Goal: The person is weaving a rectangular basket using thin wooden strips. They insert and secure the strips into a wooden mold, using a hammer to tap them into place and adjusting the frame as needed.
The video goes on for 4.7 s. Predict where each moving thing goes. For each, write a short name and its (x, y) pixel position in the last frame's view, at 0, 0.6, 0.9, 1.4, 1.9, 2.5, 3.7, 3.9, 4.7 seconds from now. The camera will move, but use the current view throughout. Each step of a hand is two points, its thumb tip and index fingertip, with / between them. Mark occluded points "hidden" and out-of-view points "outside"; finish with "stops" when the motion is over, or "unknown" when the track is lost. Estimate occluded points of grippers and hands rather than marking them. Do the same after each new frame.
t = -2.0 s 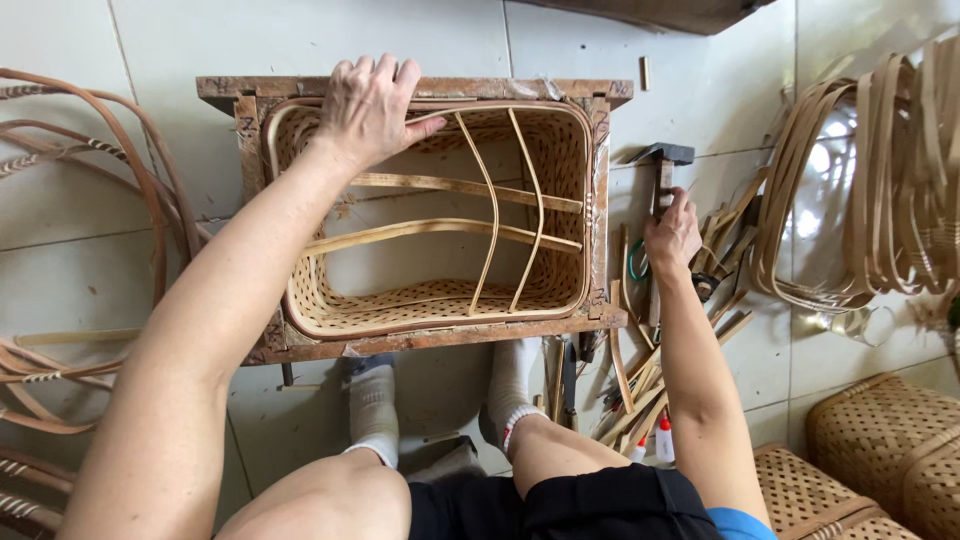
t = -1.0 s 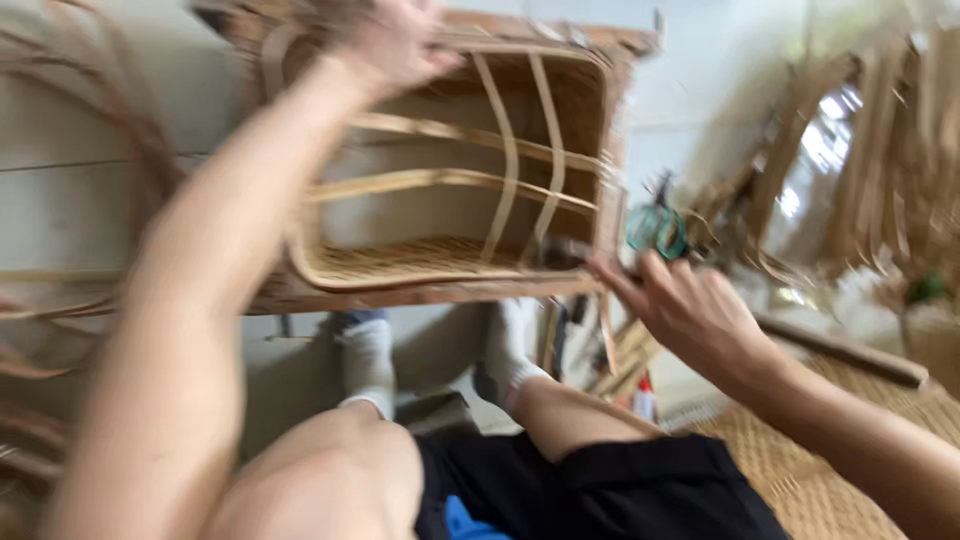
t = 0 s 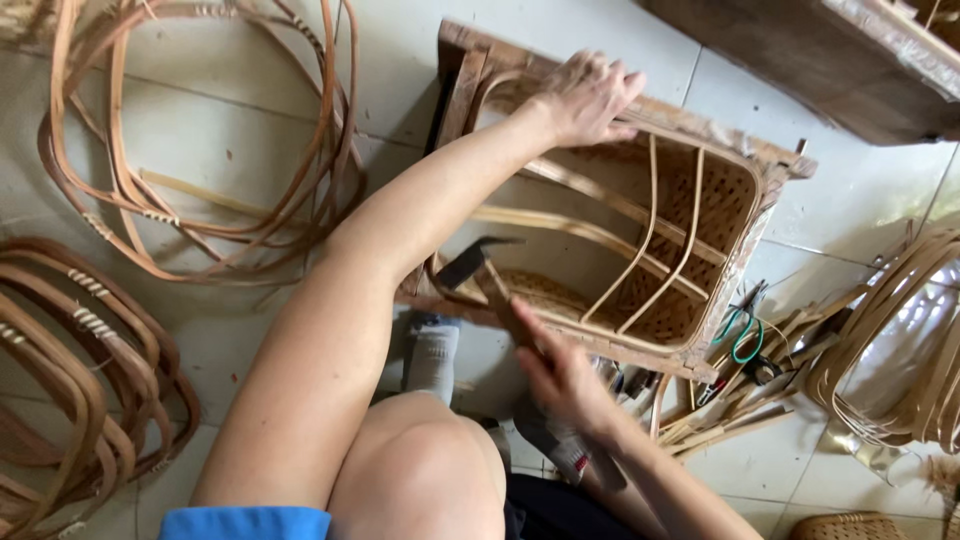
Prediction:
hammer with wooden handle: (518, 327) (529, 318) (519, 318) (808, 273) (754, 249) (754, 267) stops
thin bamboo rib strip: hidden hidden hidden hidden hidden hidden hidden (714, 397) (852, 402)
left hand: (627, 132)/(609, 87) (626, 140)/(607, 96) (623, 142)/(602, 101) (615, 136)/(624, 96) (583, 128)/(583, 122) (578, 119)/(588, 111) (573, 123)/(580, 119) (577, 123)/(586, 118) (602, 123)/(603, 118)
right hand: (536, 335)/(537, 274) (545, 336)/(539, 303) (542, 363)/(529, 306) (804, 318)/(839, 272) (756, 267)/(798, 235) (629, 126)/(628, 73) (801, 319)/(801, 313) (720, 357)/(725, 358) (852, 407)/(856, 391)

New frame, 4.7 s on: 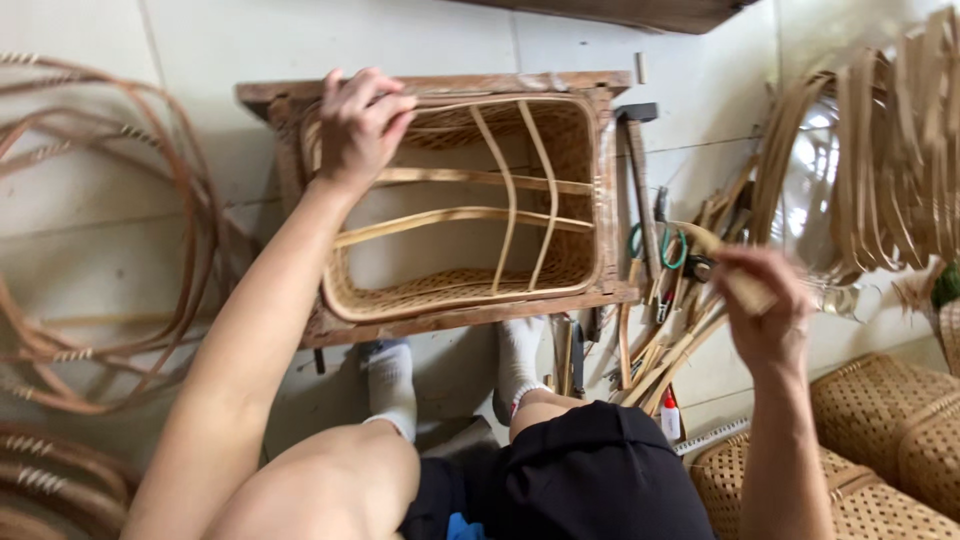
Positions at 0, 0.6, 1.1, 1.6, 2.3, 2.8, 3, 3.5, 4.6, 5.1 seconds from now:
thin bamboo rib strip: (723, 264) (477, 192) (477, 202) (480, 201) (492, 202) stops
thin bamboo rib strip: hidden hidden hidden hidden hidden hidden (698, 323) (817, 299) (454, 218) (450, 215)
left hand: (411, 113)/(407, 108) (406, 102)/(404, 101) (405, 104)/(403, 105) (408, 100)/(406, 101) (363, 126)/(370, 115) (369, 121)/(377, 110) (372, 118)/(380, 105) (391, 120)/(395, 113) (384, 112)/(378, 115) (381, 113)/(378, 116)
right hand: (716, 270)/(717, 254) (463, 106)/(455, 119) (446, 125)/(456, 142) (448, 131)/(455, 139) (698, 265)/(703, 263) (677, 289)/(693, 282) (696, 307)/(704, 300) (856, 277)/(849, 263) (417, 135)/(422, 146) (414, 141)/(423, 149)

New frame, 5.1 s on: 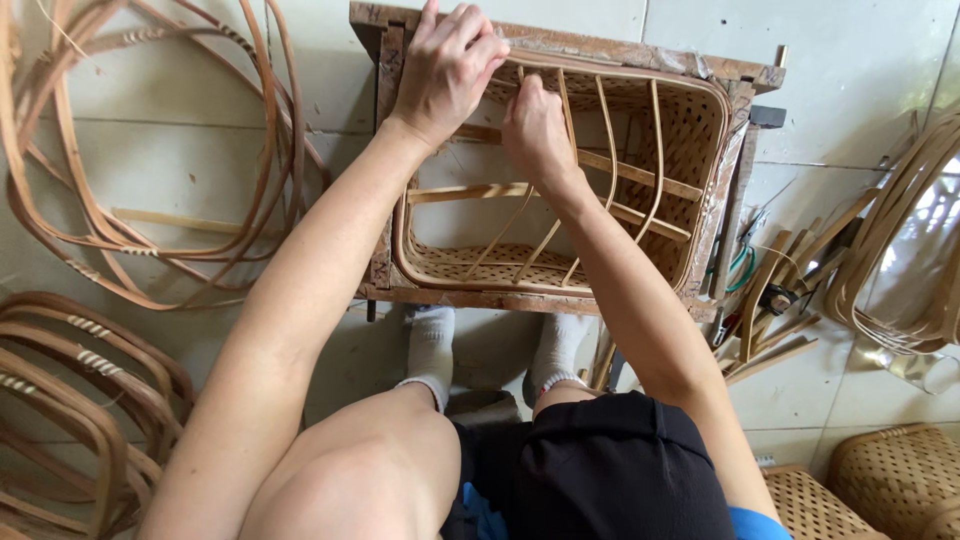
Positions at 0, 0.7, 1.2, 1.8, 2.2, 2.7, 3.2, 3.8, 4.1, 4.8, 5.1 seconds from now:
hammer with wooden handle: (738, 187) (738, 187) (729, 184) (680, 102) (485, 96) (535, 85) (638, 116) (799, 181) (810, 271) (740, 392) (721, 405)
left hand: (498, 56)/(494, 59) (471, 63)/(471, 48) (400, 134)/(357, 105) (404, 168)/(383, 125) (401, 169)/(378, 124) (400, 169)/(367, 121) (464, 52)/(514, 37) (485, 51)/(522, 56) (440, 150)/(451, 105) (418, 265)/(399, 221) (418, 267)/(400, 230)
right hand: (516, 95)/(523, 106) (572, 111)/(565, 79) (716, 213)/(744, 198) (701, 167)/(702, 126) (520, 137)/(507, 73) (556, 140)/(559, 74) (642, 172)/(657, 116) (760, 227)/(800, 189) (759, 294)/(796, 263) (709, 410)/(742, 392) (681, 411)/(709, 390)

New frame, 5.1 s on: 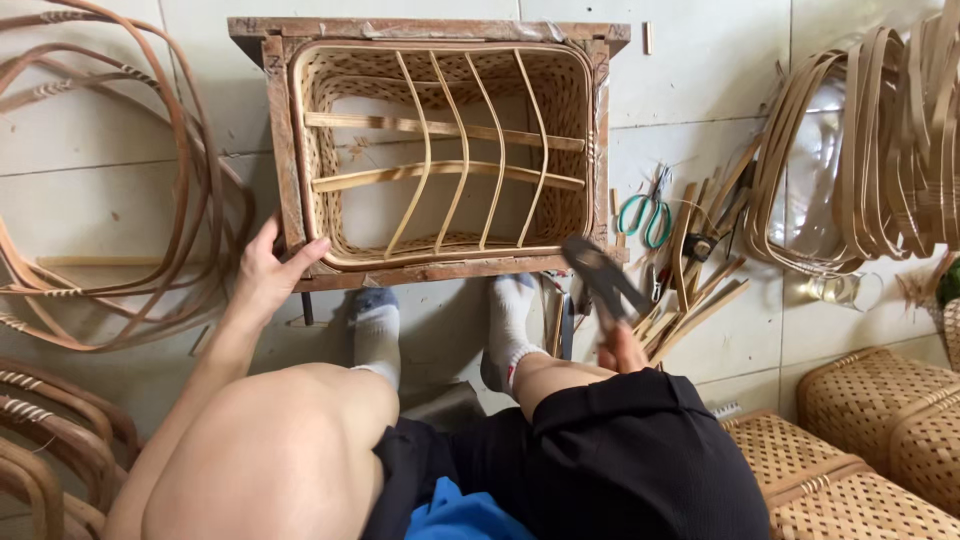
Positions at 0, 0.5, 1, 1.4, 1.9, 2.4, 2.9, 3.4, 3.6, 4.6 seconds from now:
hammer with wooden handle: (607, 303) (552, 290) (471, 286) (406, 278) (529, 94) (665, 134) (656, 171) stops
wooden mold with rib-braced woven basket: (442, 153) (442, 153) (442, 153) (442, 153) (442, 153) (442, 153) (448, 135) (440, 94) (449, 91) (435, 92)
left hand: (325, 249)/(307, 221) (327, 244)/(298, 205) (318, 247)/(289, 206) (283, 225)/(284, 216) (304, 199)/(260, 166) (277, 177)/(282, 159) (283, 216)/(292, 228) (245, 185)/(257, 190) (256, 204)/(268, 207) (410, 228)/(428, 206)
right hand: (612, 342)/(627, 314) (572, 331)/(572, 294) (518, 316)/(497, 285) (463, 296)/(416, 270) (557, 152)/(556, 122) (649, 155)/(668, 147) (622, 192)/(610, 193) (675, 135)/(651, 125) (677, 144)/(653, 133) (606, 206)/(589, 184)

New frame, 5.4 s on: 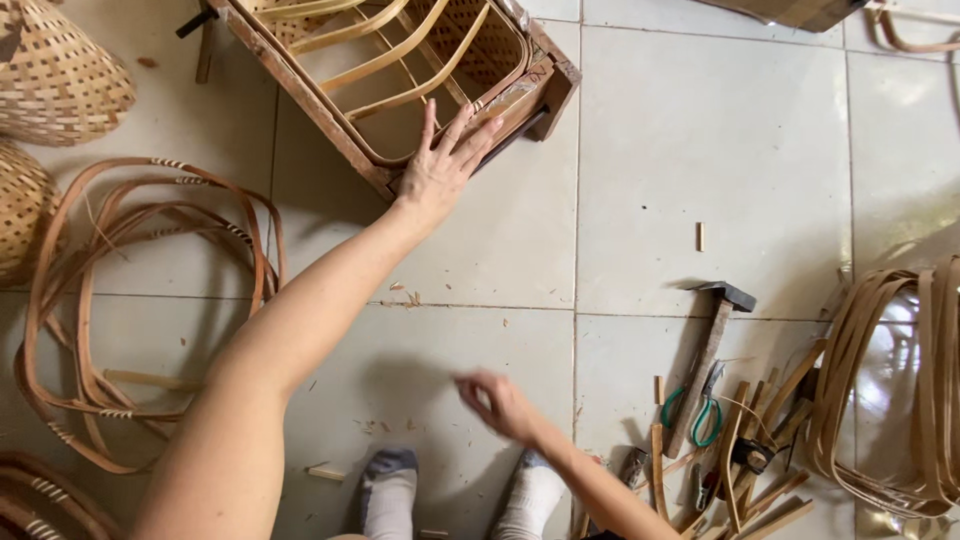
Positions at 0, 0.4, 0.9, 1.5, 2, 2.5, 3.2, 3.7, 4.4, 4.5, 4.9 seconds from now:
wooden mold with rib-braced woven basket: (393, 60) (358, 46) (510, 30) stops
bunch of loose bamboo strips with thin hoop: hidden hidden hidden (621, 318) (621, 318) (621, 318) (611, 309) (631, 314) (613, 297) (602, 291) (629, 280)
left hand: (436, 163)/(489, 132) (366, 129)/(439, 110) (291, 124)/(320, 81) (442, 508)/(455, 506) (466, 479)/(479, 475) (452, 390)/(476, 383) (580, 246)/(579, 222) (602, 281)/(621, 272) (582, 274)/(576, 223) (576, 282)/(570, 252) (593, 285)/(605, 264)
right hand: (459, 397)/(451, 382) (487, 535)/(491, 531) (474, 520)/(472, 513) (526, 430)/(519, 422) (665, 230)/(711, 203) (702, 208)/(731, 184) (605, 371)/(607, 368) (639, 374)/(654, 371) (611, 319)/(626, 310) (605, 303)/(617, 296) (617, 265)/(603, 262)

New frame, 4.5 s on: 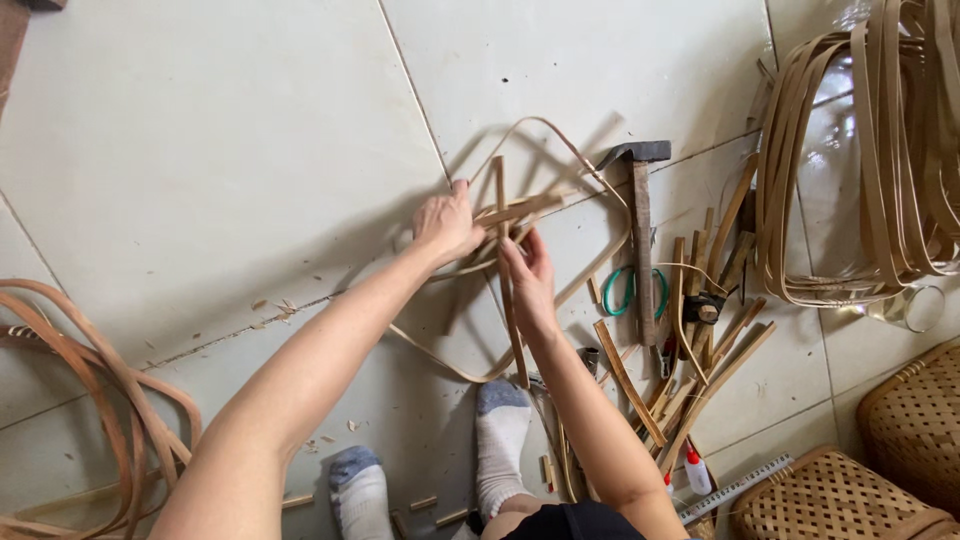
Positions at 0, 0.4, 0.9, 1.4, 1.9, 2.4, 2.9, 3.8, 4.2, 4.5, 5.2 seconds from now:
bunch of loose bamboo strips with thin hoop: (495, 237) (509, 224) (712, 265) (688, 317) stops
wooden mold with empty woven basket: hidden hidden (27, 2) (27, 2) (288, 199) (313, 198) (321, 188) (339, 210) (375, 226) (367, 230) (374, 265)
small dark metal socket wrench: (588, 361) (588, 361) (588, 361) (588, 361) (588, 361) (581, 331) (527, 316) (542, 329) (559, 332) (571, 335) (580, 353)
left hand: (475, 225)/(458, 190) (483, 234)/(493, 198) (362, 256)/(398, 228) (224, 103)/outside (351, 334)/(340, 293) (263, 403)/(206, 338) (282, 391)/(282, 366) (301, 421)/(310, 407) (323, 427)/(312, 442) (316, 426)/(307, 429) (237, 424)/(216, 351)
right hand: (507, 244)/(525, 223) (496, 206)/(488, 199) (637, 299)/(654, 273) (643, 332)/(699, 305) (589, 323)/(606, 293) (584, 357)/(602, 340) (534, 345)/(534, 326) (523, 343)/(518, 332) (532, 377)/(529, 373) (539, 353)/(541, 353) (577, 375)/(581, 370)

